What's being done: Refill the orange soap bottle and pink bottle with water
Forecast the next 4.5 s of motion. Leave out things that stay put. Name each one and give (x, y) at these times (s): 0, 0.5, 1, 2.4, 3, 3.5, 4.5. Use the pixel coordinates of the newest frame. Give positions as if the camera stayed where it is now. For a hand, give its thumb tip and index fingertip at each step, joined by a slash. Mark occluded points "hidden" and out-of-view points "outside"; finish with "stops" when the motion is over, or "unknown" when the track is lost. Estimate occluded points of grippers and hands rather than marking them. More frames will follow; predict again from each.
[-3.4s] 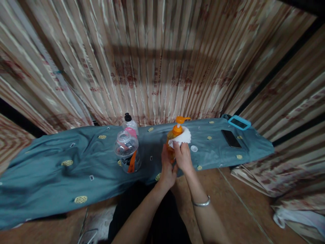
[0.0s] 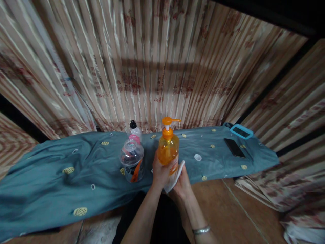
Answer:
orange soap pump bottle: (168, 150) (165, 148) (174, 151) (194, 129) stops
white paper tissue: (175, 178) (174, 174) (188, 179) (173, 152) (172, 150) (171, 155) (179, 171)
left hand: (176, 158)/(166, 149) (172, 156)/(162, 148) (179, 160)/(170, 151) (187, 173)/(176, 157) (187, 175)/(177, 159) (183, 173)/(174, 158) (167, 171)/(169, 167)
right hand: (180, 159)/(168, 159) (177, 156)/(175, 159) (169, 171)/(177, 149) (190, 133)/(195, 131) (190, 134)/(195, 130) (192, 138)/(199, 132) (132, 134)/(135, 131)

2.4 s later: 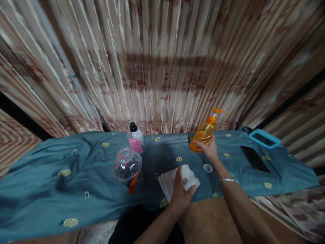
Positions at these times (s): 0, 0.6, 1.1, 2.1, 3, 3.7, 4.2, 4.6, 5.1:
small clear bottle with pink label: (135, 140) (135, 140) (135, 140) (136, 137) (183, 169) stops
black bottle cap: (133, 127) (133, 127) (133, 127) (133, 127) (191, 151) (191, 163) stops
left hand: (194, 188)/(182, 166) (195, 190)/(183, 167) (190, 186)/(179, 167) (171, 181)/(173, 176) (179, 181)/(169, 160) (185, 180)/(174, 161) stops
right hand: (200, 138)/(205, 135) (200, 138)/(205, 134) (202, 143)/(210, 136) (134, 136)/(137, 133) (183, 167)/(185, 159) (181, 159)/(188, 156) (185, 162)/(189, 147) (188, 161)/(190, 149) (185, 161)/(189, 148)

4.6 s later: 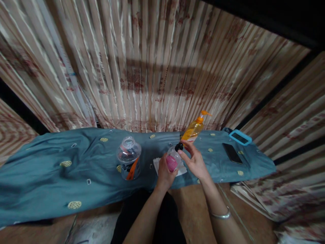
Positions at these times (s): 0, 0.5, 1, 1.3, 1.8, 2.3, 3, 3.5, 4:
black bottle cap: (179, 146) (179, 146) (179, 147) (180, 147) (181, 146) (180, 147) (183, 145) (196, 150) (191, 166)
right hand: (177, 150)/(180, 141) (175, 149)/(179, 141) (176, 150)/(178, 142) (177, 148)/(180, 143) (177, 148)/(181, 144) (176, 148)/(181, 145) (179, 147)/(181, 140) (194, 150)/(192, 150) (187, 164)/(190, 163)

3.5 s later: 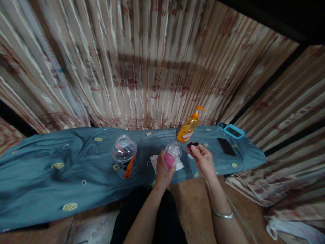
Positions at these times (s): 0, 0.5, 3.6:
black bottle cap: (192, 146) (187, 161) (186, 163)
large clear water bottle with black and orange label: (125, 157) (125, 157) (197, 201)
right hand: (191, 146)/(188, 146) (184, 160)/(186, 158) (183, 214)/(189, 213)

